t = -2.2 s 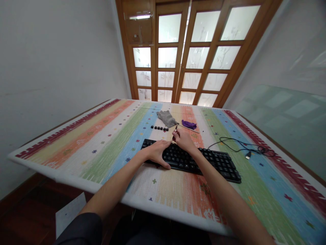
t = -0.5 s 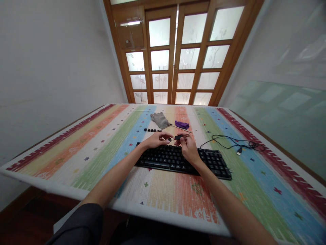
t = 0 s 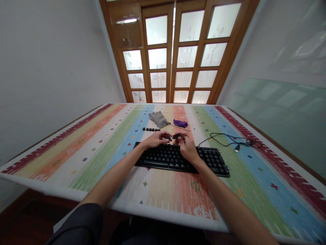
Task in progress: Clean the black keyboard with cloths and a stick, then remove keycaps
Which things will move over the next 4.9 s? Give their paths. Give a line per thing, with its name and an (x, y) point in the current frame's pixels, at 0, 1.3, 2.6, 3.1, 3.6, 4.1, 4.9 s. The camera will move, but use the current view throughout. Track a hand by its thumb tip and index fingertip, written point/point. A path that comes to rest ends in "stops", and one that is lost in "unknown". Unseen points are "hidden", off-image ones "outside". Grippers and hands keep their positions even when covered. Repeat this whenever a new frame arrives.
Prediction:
black keycap: (170, 139) (171, 138) (161, 132) stops
left hand: (172, 142)/(172, 139) (172, 140)/(172, 136) (163, 136)/(165, 135) (162, 133)/(163, 132) stops
right hand: (177, 136)/(175, 136) (183, 133)/(181, 132) (184, 131)/(182, 133) (184, 131)/(182, 132) (182, 132)/(180, 133) (180, 133)/(179, 134) (178, 135)/(177, 136)

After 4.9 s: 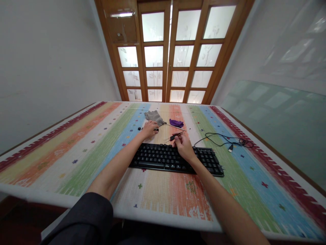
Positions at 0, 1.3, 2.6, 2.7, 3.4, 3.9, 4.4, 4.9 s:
black wire keycap puller: (173, 137) (168, 137) (165, 137) (166, 136) (167, 135) (166, 135) (167, 134) (171, 140)
left hand: (157, 132)/(159, 130) (161, 147)/(163, 145) (161, 147)/(162, 145) (160, 147)/(162, 145) (160, 147)/(162, 145) (160, 147)/(162, 145) (162, 147)/(163, 142) (166, 148)/(166, 141)
right hand: (174, 135)/(173, 136) (166, 140)/(164, 140) (163, 140)/(162, 140) (164, 139)/(163, 139) (167, 136)/(165, 136) (166, 133)/(165, 134) (167, 130)/(167, 132) (173, 138)/(170, 138)

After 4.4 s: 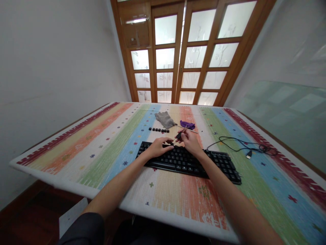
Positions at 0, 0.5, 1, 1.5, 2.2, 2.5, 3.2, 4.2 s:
black wire keycap puller: (179, 135) (183, 141) (187, 140) (187, 141) (186, 141) (187, 141) (189, 140) (193, 139)
black keycap: (175, 142) (176, 145) (179, 146) (179, 147) (180, 145) (181, 144) (182, 145) (183, 143)
left hand: (174, 148)/(174, 143) (178, 149)/(178, 142) (180, 153)/(180, 143) (182, 153)/(180, 146) (182, 151)/(182, 142) (183, 149)/(184, 143) (184, 149)/(182, 144) (186, 146)/(186, 143)
right hand: (179, 131)/(179, 133) (185, 139)/(183, 139) (189, 137)/(187, 138) (190, 137)/(187, 139) (189, 138)/(186, 139) (190, 138)/(187, 139) (190, 136)/(189, 138) (195, 135)/(194, 138)

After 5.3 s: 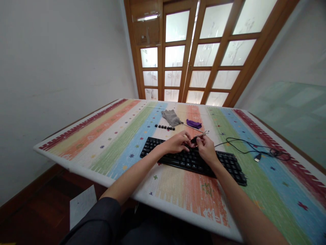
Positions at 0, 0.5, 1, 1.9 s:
black wire keycap puller: (195, 140) (197, 137) (201, 136) (198, 137)
black keycap: (186, 144) (181, 125) (179, 128) (178, 129)
left hand: (189, 150)/(191, 148) (184, 129)/(183, 125) (180, 130)/(181, 128) (178, 133)/(180, 128)
right hand: (195, 136)/(195, 138) (199, 133)/(199, 137) (203, 132)/(201, 137) (200, 133)/(199, 136)

